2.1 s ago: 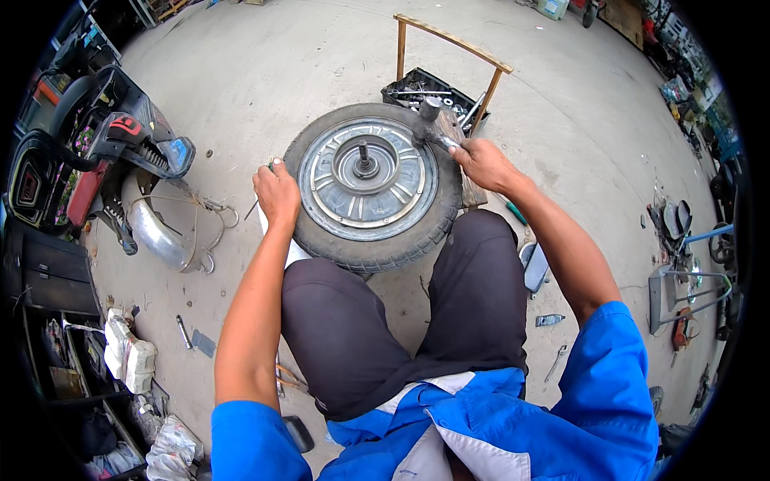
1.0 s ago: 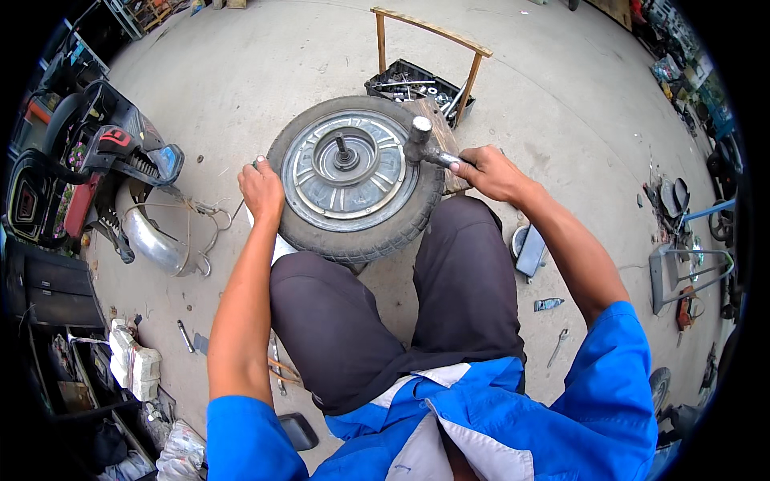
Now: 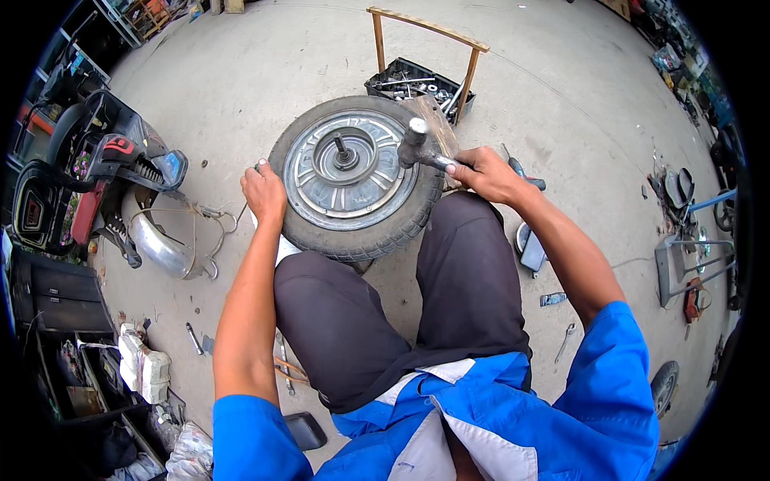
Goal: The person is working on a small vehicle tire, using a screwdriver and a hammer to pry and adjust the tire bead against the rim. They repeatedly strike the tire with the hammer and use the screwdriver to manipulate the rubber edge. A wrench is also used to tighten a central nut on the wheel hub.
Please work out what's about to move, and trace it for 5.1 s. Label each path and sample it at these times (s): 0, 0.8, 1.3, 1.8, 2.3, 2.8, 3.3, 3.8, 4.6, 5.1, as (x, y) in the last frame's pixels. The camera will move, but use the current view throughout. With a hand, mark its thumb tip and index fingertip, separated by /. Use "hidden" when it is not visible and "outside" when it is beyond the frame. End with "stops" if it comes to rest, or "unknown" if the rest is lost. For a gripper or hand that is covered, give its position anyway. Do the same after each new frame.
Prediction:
metal hammer: (427, 154) (523, 288) (533, 319) (534, 345) (534, 345) hidden hidden hidden hidden hidden
dark green T-handle driver with long thin shaft: (257, 170) (253, 168) (261, 150) (305, 158) (385, 143) (408, 159) (404, 155) (402, 153) (404, 155) (404, 161)
left hand: (262, 161)/(258, 172) (261, 158)/(256, 170) (241, 115)/(262, 126) (286, 120)/(329, 125) (383, 117)/(395, 112) (289, 159)/(275, 155) (289, 169)/(269, 159) (287, 168)/(267, 159) unknown
right hand: (449, 170)/(460, 176) (502, 282)/(508, 290) (507, 303)/(511, 301) (523, 210)/(525, 212) (386, 133)/(394, 121) (406, 147)/(411, 147) (405, 149)/(408, 147) (407, 150)/(398, 141) (409, 155)/(398, 144) (413, 164)/(413, 157)

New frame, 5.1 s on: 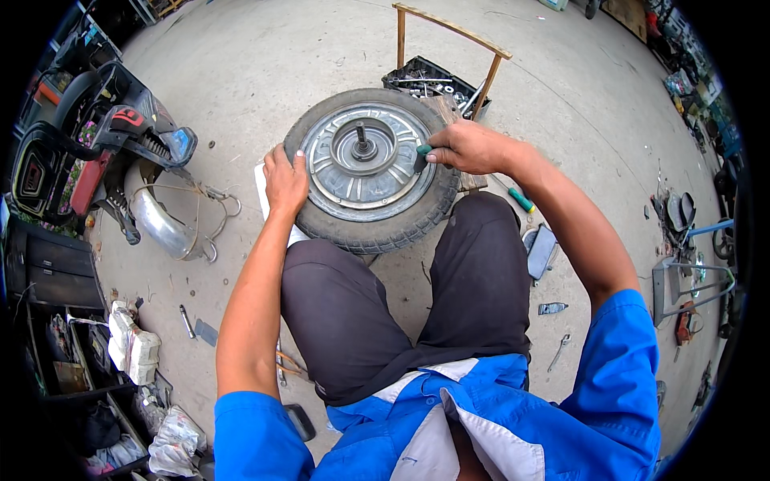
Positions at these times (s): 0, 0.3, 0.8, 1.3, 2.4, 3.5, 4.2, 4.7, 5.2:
dark green T-handle driver with long thin shaft: (422, 156) (420, 155) (423, 152) (418, 153) (421, 152) (426, 115) (422, 113) stops
right hand: (432, 160)/(432, 154) (427, 158)/(435, 152) (423, 159)/(437, 162) (410, 156)/(428, 162) (410, 154)/(430, 163) (423, 122)/(427, 118) (416, 123)/(430, 113) (411, 119)/(430, 120) (410, 113)/(430, 119)

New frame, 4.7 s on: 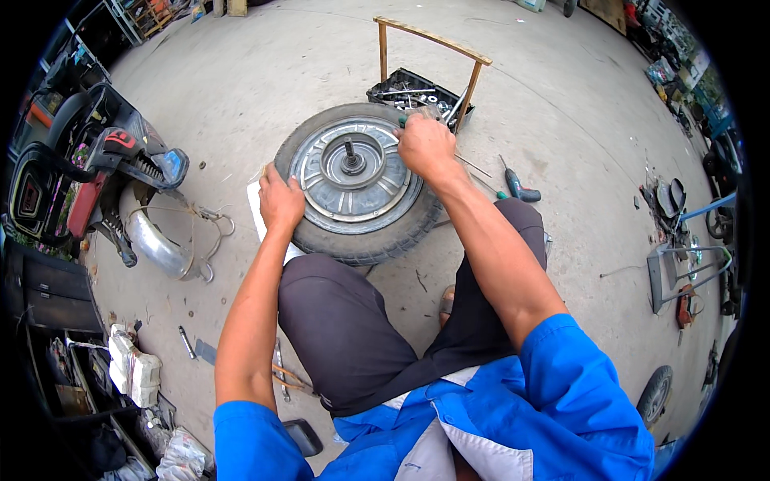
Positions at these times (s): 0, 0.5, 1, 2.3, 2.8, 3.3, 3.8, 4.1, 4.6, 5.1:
dark green T-handle driver with long thin shaft: (403, 124) (405, 122) (380, 107) (374, 109) (374, 107) (360, 97) (340, 111) (339, 111) (333, 113) (333, 113)
right hand: (396, 132)/(414, 131) (395, 126)/(414, 131) (373, 112)/(387, 107) (368, 116)/(385, 111) (367, 115)/(385, 113) (356, 101)/(370, 100) (334, 117)/(344, 112) (335, 116)/(342, 110) (334, 119)/(336, 109) (330, 120)/(343, 110)

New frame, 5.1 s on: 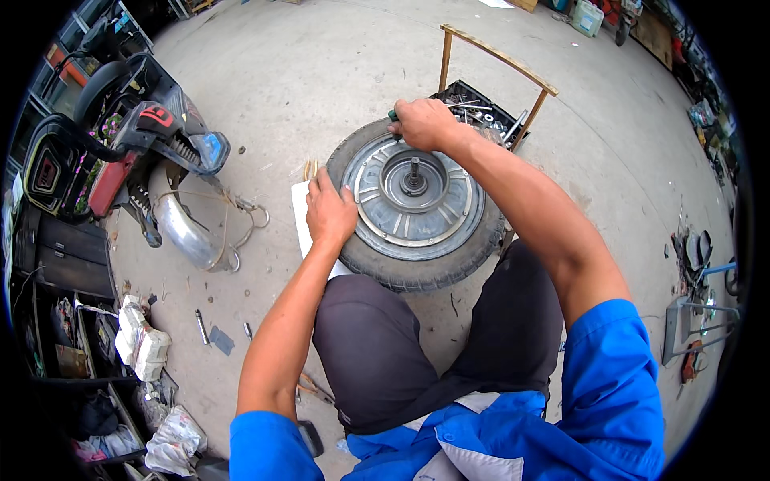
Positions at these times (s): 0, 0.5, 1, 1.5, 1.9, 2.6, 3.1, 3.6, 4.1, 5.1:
dark green T-handle driver with long thin shaft: (395, 120) (397, 118) (386, 105) (366, 137) (365, 144) (355, 145) (357, 147) (357, 151) (359, 145) (359, 177)
right hand: (392, 128)/(406, 118) (390, 127)/(406, 119) (378, 113)/(389, 107) (364, 147)/(367, 137) (364, 153)/(357, 141) (354, 163)/(360, 137) (356, 160)/(368, 136) (358, 157)/(370, 136) (358, 152)/(370, 135) (354, 186)/(376, 182)

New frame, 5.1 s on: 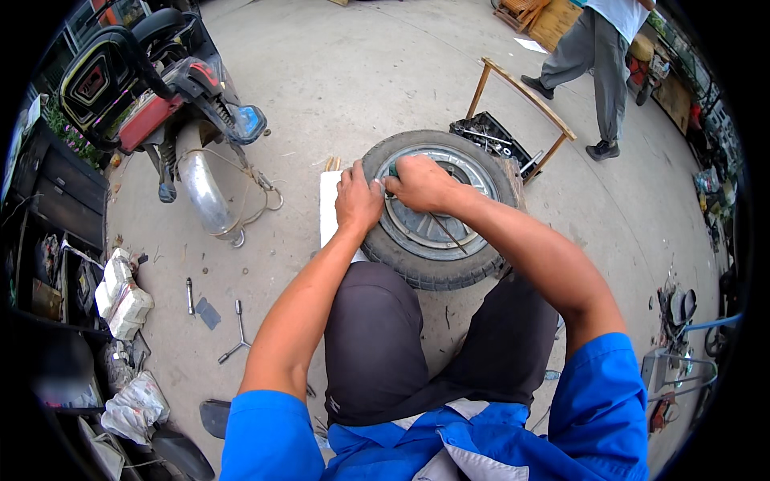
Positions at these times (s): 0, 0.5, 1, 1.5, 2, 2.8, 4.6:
dark green T-handle driver with long thin shaft: (392, 177) (390, 177) (389, 177) (386, 175) (375, 172) (376, 174) (391, 206)
right hand: (387, 184)/(406, 184) (386, 188)/(404, 187) (383, 178)/(398, 184) (380, 175)/(388, 166) (376, 162)/(372, 158) (374, 158)/(370, 160) (386, 210)/(387, 217)

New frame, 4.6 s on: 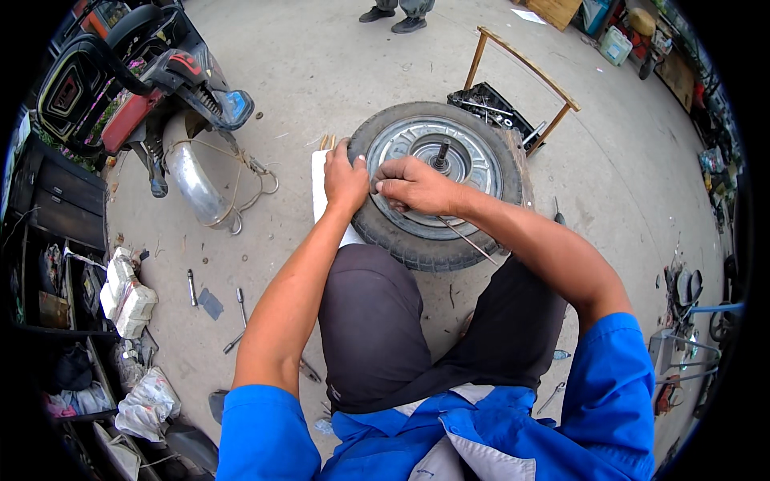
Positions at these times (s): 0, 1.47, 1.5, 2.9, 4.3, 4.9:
dark green T-handle driver with long thin shaft: (384, 184) (379, 181) (381, 176) (436, 197) (439, 185) (483, 165)
right hand: (378, 188)/(380, 195) (374, 178)/(374, 184) (375, 175)/(374, 182) (429, 202)/(429, 208) (431, 185)/(429, 190) (475, 159)/(471, 169)

